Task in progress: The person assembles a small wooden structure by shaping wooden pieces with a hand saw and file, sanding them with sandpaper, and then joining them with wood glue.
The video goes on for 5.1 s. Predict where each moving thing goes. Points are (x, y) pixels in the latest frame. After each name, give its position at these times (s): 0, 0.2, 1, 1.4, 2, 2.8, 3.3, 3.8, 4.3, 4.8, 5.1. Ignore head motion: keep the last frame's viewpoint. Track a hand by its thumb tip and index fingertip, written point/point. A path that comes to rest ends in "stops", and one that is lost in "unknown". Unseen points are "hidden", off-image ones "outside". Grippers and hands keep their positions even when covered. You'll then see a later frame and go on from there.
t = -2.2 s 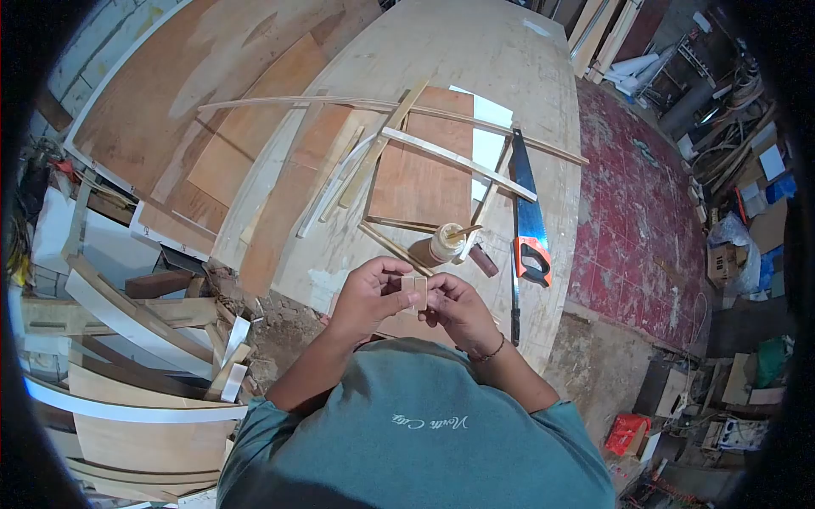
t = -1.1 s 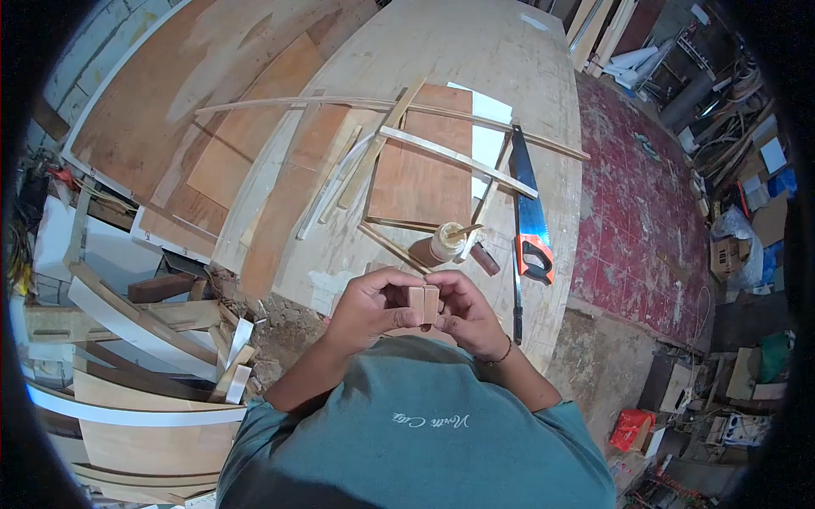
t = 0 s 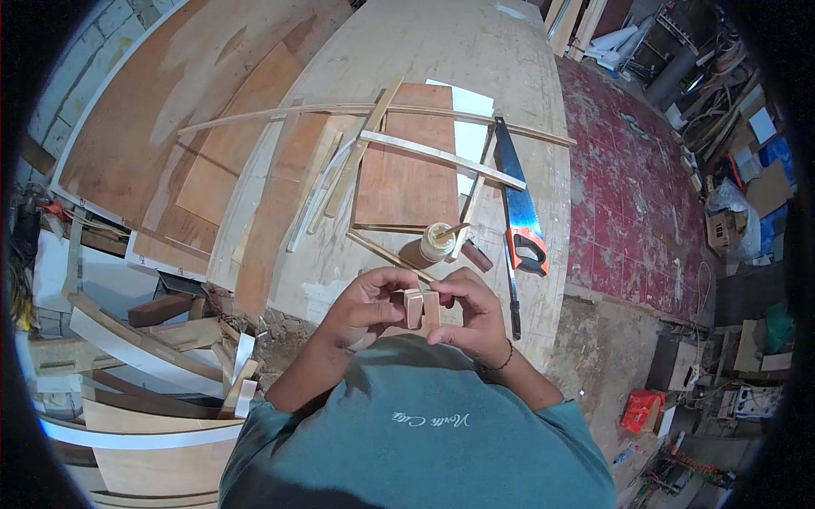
small wooden block: (413, 308) (415, 306) (413, 305) (393, 304) (405, 303) (397, 294) (391, 304) (378, 304) (377, 301) (410, 301) (424, 297)
small wooden block: (432, 310) (430, 308) (427, 304) (416, 307) (418, 304) (409, 294) (401, 304) (402, 299) (429, 296) (437, 290) (437, 290)
left hand: (399, 310)/(410, 275) (404, 305)/(411, 278) (401, 303)/(409, 279) (389, 309)/(391, 280) (408, 317)/(404, 281) (404, 307)/(397, 277) (400, 313)/(392, 283) (380, 305)/(378, 291) (369, 296)/(378, 291) (399, 293)/(415, 286) (415, 287)/(431, 279)
right hand: (426, 346)/(431, 286) (425, 344)/(430, 287) (418, 330)/(426, 282) (420, 321)/(410, 278) (425, 313)/(419, 286) (417, 304)/(411, 278) (396, 323)/(394, 288) (397, 314)/(400, 285) (423, 302)/(426, 280) (414, 326)/(419, 278) (429, 315)/(432, 273)

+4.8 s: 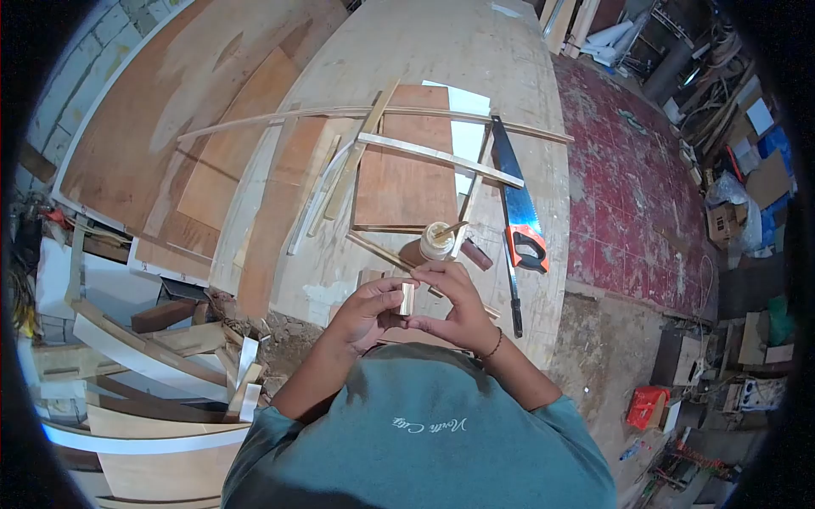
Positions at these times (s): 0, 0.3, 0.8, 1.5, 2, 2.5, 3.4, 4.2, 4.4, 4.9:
small wooden block: (407, 299) (421, 295) (405, 257) (394, 259) (380, 262) (330, 254) hidden (420, 268) (429, 266) (441, 263)
small wooden assembly with raised sides: (371, 277) (371, 277) (371, 277) (371, 277) (371, 277) (371, 277) (375, 284) (393, 269) stops
left hand: (397, 292)/(413, 284) (413, 285)/(428, 277) (396, 257)/(406, 247) (382, 258)/(398, 246) (369, 263)/(382, 252) (320, 253)/(327, 242) (361, 281)/(354, 275) (382, 283)/(383, 258) (389, 283)/(390, 257) (382, 281)/(387, 258)
right hand: (412, 324)/(416, 275) (427, 313)/(429, 270) (456, 250)/(475, 232) (450, 222)/(454, 220) (445, 233)/(448, 228) (447, 238)/(448, 234) (396, 287)/(395, 287) (413, 286)/(420, 253) (421, 284)/(429, 246) (449, 261)/(440, 244)

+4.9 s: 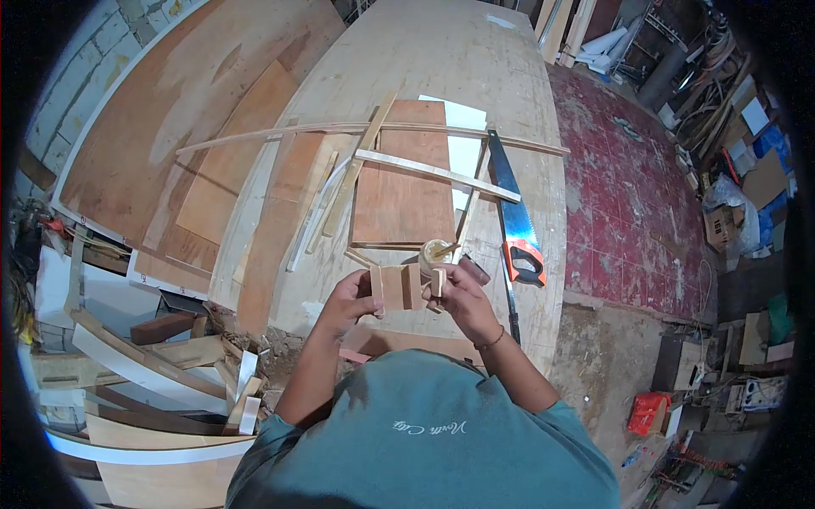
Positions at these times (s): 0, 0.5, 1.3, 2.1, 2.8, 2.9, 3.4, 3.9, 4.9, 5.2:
small wooden block: (438, 282) (436, 297) (436, 303) (417, 313) (413, 313) (412, 313) (409, 313) (409, 319) (427, 310) (423, 301)
small wooden assembly with raised sides: (396, 288) (401, 300) (405, 296) (410, 293) (405, 295) (404, 296) (412, 296) (407, 299) (360, 292) (355, 293)
left hand: (381, 301)/(385, 279) (381, 307)/(386, 284) (391, 306)/(390, 287) (408, 310)/(402, 290) (410, 313)/(414, 290) (407, 310)/(409, 284) (389, 291)/(401, 283) (388, 290)/(398, 284) (354, 288)/(336, 280) (423, 318)/(423, 287)
right hand: (446, 282)/(437, 264) (448, 290)/(430, 284) (435, 314)/(439, 297) (430, 320)/(428, 310) (411, 326)/(413, 303) (413, 325)/(418, 297) (418, 326)/(420, 307) (416, 330)/(414, 314) (424, 319)/(430, 302) (426, 314)/(426, 296)

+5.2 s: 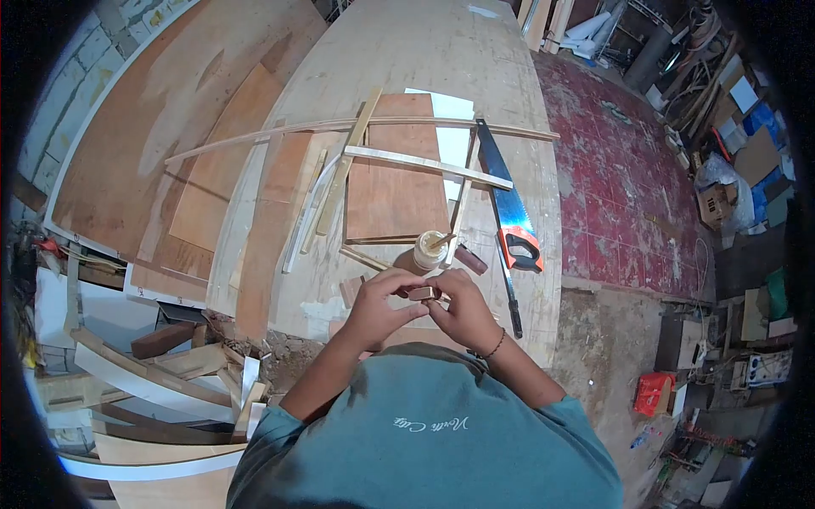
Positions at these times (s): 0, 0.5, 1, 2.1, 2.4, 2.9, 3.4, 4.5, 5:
small wooden block: (422, 293) (408, 286) (373, 282) (371, 275) (362, 283) (367, 307) (373, 305) (400, 311) (395, 311)
wooden glue applicator stick: (441, 241) (441, 241) (441, 243) (461, 251) (449, 283) (432, 308) (434, 304) (421, 291) (418, 293)
left hand: (423, 310)/(422, 278) (399, 287)/(414, 276) (370, 283)/(378, 279) (361, 279)/(370, 267) (351, 288)/(361, 268) (356, 316)/(368, 284) (361, 313)/(373, 282) (382, 306)/(406, 292) (377, 309)/(394, 295)
right hand: (426, 305)/(425, 287) (426, 309)/(424, 285) (440, 245)/(444, 235) (489, 287)/(485, 280) (480, 311)/(462, 296) (479, 325)/(468, 306) (476, 325)/(467, 304) (458, 314)/(444, 298) (453, 315)/(448, 306)

